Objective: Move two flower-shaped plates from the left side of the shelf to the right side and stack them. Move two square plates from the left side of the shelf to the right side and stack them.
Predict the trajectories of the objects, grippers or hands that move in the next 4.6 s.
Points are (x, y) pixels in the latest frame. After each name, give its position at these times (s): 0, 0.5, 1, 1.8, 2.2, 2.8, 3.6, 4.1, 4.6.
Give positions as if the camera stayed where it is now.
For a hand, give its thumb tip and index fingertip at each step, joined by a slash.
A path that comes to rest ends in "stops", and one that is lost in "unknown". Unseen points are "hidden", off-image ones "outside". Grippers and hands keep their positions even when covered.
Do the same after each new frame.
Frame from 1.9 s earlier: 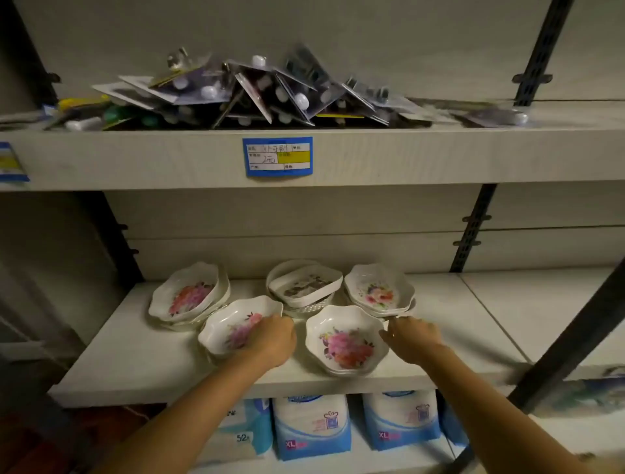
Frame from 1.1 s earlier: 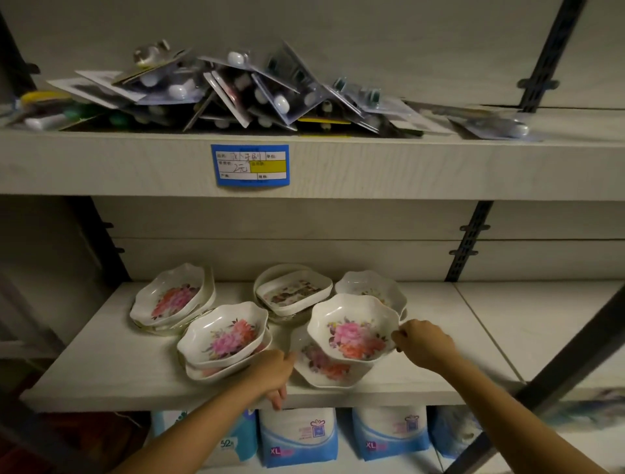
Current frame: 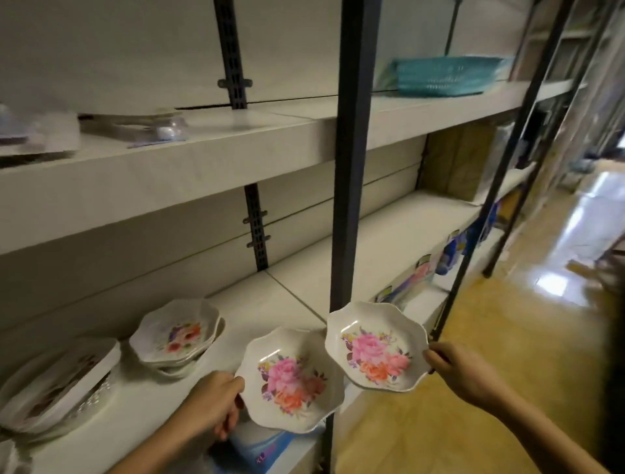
flower-shaped plate with pink peonies: (377, 347) (486, 293) (458, 253) (371, 231) (333, 239) (328, 250) stops
flower-shaped plate with pink peonies: (290, 379) (413, 326) (394, 266) (339, 249) (346, 254) (346, 254) hidden hidden hidden
left hand: (238, 385)/(242, 406) (369, 339)/(383, 358) (369, 285)/(380, 290) (326, 266)/(332, 270) (326, 261)/(335, 264) (335, 263)/(332, 273) (364, 309)/(364, 320) (283, 418)/(280, 434) (176, 410)/(167, 424)
right hand: (423, 350)/(423, 370) (522, 298)/(524, 312) (484, 252)/(486, 262) (392, 224)/(399, 231) (355, 226)/(356, 236) (355, 233)/(354, 232) (388, 269)/(373, 269) (351, 337)/(337, 334) (262, 335)/(262, 337)

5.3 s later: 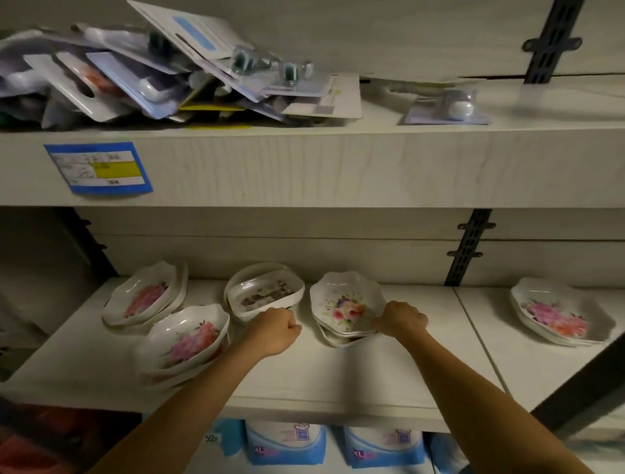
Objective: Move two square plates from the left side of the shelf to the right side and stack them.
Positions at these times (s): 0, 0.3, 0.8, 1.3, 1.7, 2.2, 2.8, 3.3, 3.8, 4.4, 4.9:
flower-shaped plate with multicolored bouquet: (348, 304) (359, 301) (431, 320) (436, 353) (486, 435) outside outside outside outside (574, 307) (624, 293)
flower-shaped plate with pink peonies: (342, 335) (342, 335) (345, 305) (334, 323) (358, 366) outside outside outside (623, 377) (598, 373) (584, 321)
left hand: (298, 323)/(290, 333) (305, 319)/(298, 331) (321, 317)/(316, 331) (299, 327)/(297, 343) (313, 363)/(311, 383) (427, 457)/outside outside (624, 437)/outside (611, 411)/outside outside (576, 335)/(582, 357)
right hand: (375, 318)/(388, 318) (391, 299)/(398, 307) (470, 337)/(470, 358) (484, 380)/(484, 409) outside outside outside outside outside (607, 303)/(600, 307) outside

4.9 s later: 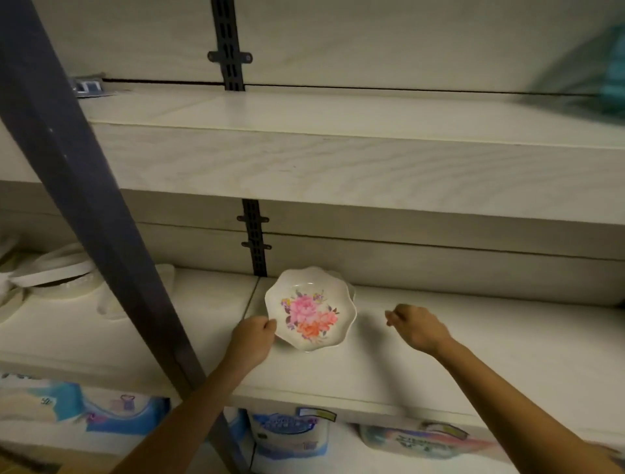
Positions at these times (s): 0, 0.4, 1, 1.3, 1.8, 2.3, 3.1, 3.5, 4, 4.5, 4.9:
flower-shaped plate with pink peonies: (311, 309) (327, 297) (318, 295) stops
square plate with soup bowl print: (115, 298) (115, 298) (115, 298) (115, 298) (115, 298) (115, 298) (115, 298) (114, 287) (97, 297) (49, 304) outside
square plate with Easter owls: hidden hidden hidden hidden hidden hidden hidden hidden hidden (118, 302) (104, 305)
left hand: (270, 316)/(272, 337) (290, 295)/(286, 308) (298, 298)/(283, 311) (290, 317)/(281, 323) (184, 435)/(171, 445) (14, 424)/(11, 431) (5, 314)/(12, 317) (21, 307)/(28, 310) (50, 308)/(37, 315) (92, 303)/(92, 312) (67, 307)/(68, 319)
right hand: (387, 308)/(390, 322) (403, 323)/(406, 337) (382, 329)/(385, 336) (361, 337)/(361, 338) (281, 418)/(288, 398) (109, 447)/(128, 429) (113, 318)/(133, 321) (149, 290)/(166, 292) (145, 316)/(151, 323) (136, 336)/(117, 352) (107, 375)/(84, 401)

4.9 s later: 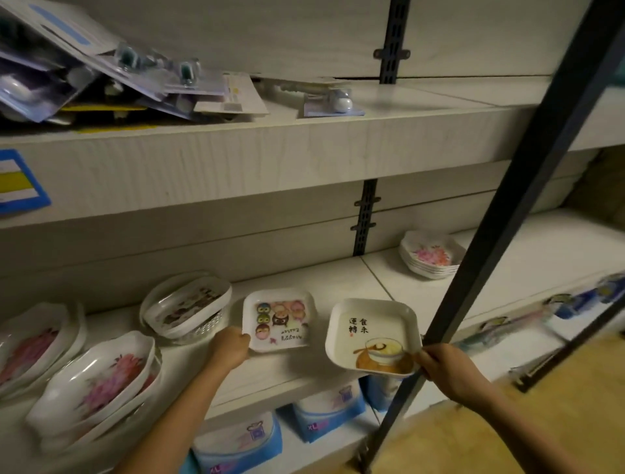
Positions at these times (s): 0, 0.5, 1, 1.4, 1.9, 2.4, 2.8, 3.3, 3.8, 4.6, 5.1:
square plate with soup bowl print: (373, 337) (470, 397) outside outside outside outside (609, 213) outside outside hidden hidden
square plate with Easter owls: (279, 321) (318, 350) (444, 365) (530, 349) (507, 279) (469, 254) (464, 248) (478, 241) (479, 248) stops
left hand: (243, 337)/(245, 350) (273, 367)/(274, 391) (423, 391)/(432, 422) (527, 369)/(549, 400) (510, 290)/(514, 307) (472, 266)/(481, 279) (463, 260)/(483, 267) (477, 250)/(495, 256) (485, 250)/(479, 262) (499, 284)/(482, 290) (459, 384)/(432, 385)
right hand: (409, 344)/(411, 370) (500, 403)/(501, 430) outside outside outside (554, 250)/(571, 259) (512, 250)/(510, 257) (519, 234)/(523, 249) (543, 236)/(546, 245) (533, 254)/(521, 259) (504, 341)/(485, 337)

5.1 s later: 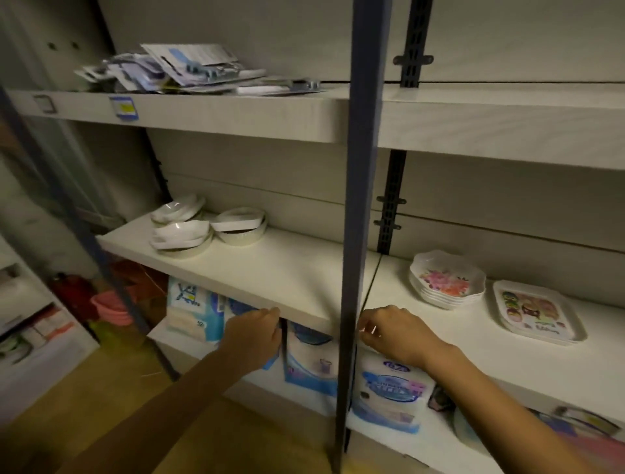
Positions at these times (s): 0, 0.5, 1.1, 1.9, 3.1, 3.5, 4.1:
square plate with cartoon bear: (238, 219) (238, 219) (238, 219) (238, 219) (264, 226) (262, 231) (260, 279)
square plate with Easter owls: hidden hidden hidden hidden (234, 223) (225, 210) (237, 245)
left hand: (284, 318)/(277, 313) (197, 281)/(195, 280) (188, 219)/(188, 218) (182, 205)/(183, 207) (219, 226)/(219, 227) (216, 199)/(211, 209) (230, 225)/(210, 228)
right hand: (356, 329)/(355, 324) (265, 286)/(270, 283) (255, 228)/(261, 235) (257, 214)/(264, 218) (280, 235)/(283, 251) (279, 246)/(275, 261) (289, 315)/(263, 324)

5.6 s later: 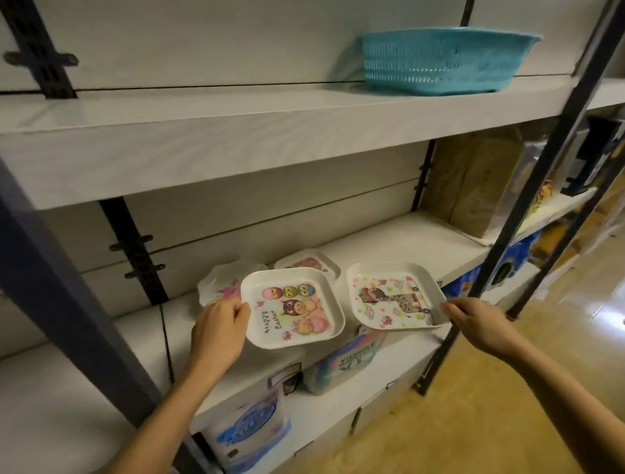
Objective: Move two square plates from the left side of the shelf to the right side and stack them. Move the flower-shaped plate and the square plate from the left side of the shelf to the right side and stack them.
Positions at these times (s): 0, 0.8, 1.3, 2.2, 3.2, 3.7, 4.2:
square plate with cartoon bear: (395, 297) (316, 264) (321, 262) hidden hidden hidden hidden
square plate with Easter owls: (291, 307) (252, 292) (275, 278) (301, 270) (301, 270) (301, 270) hidden
left hand: (241, 298)/(238, 323) (221, 295)/(228, 310) (249, 278)/(260, 288) (284, 258)/(273, 264) (152, 441)/(140, 453) outside outside
right hand: (439, 302)/(437, 322) (342, 254)/(343, 263) (338, 252)/(356, 262) (364, 249)/(363, 257) (244, 352)/(231, 354) outside outside

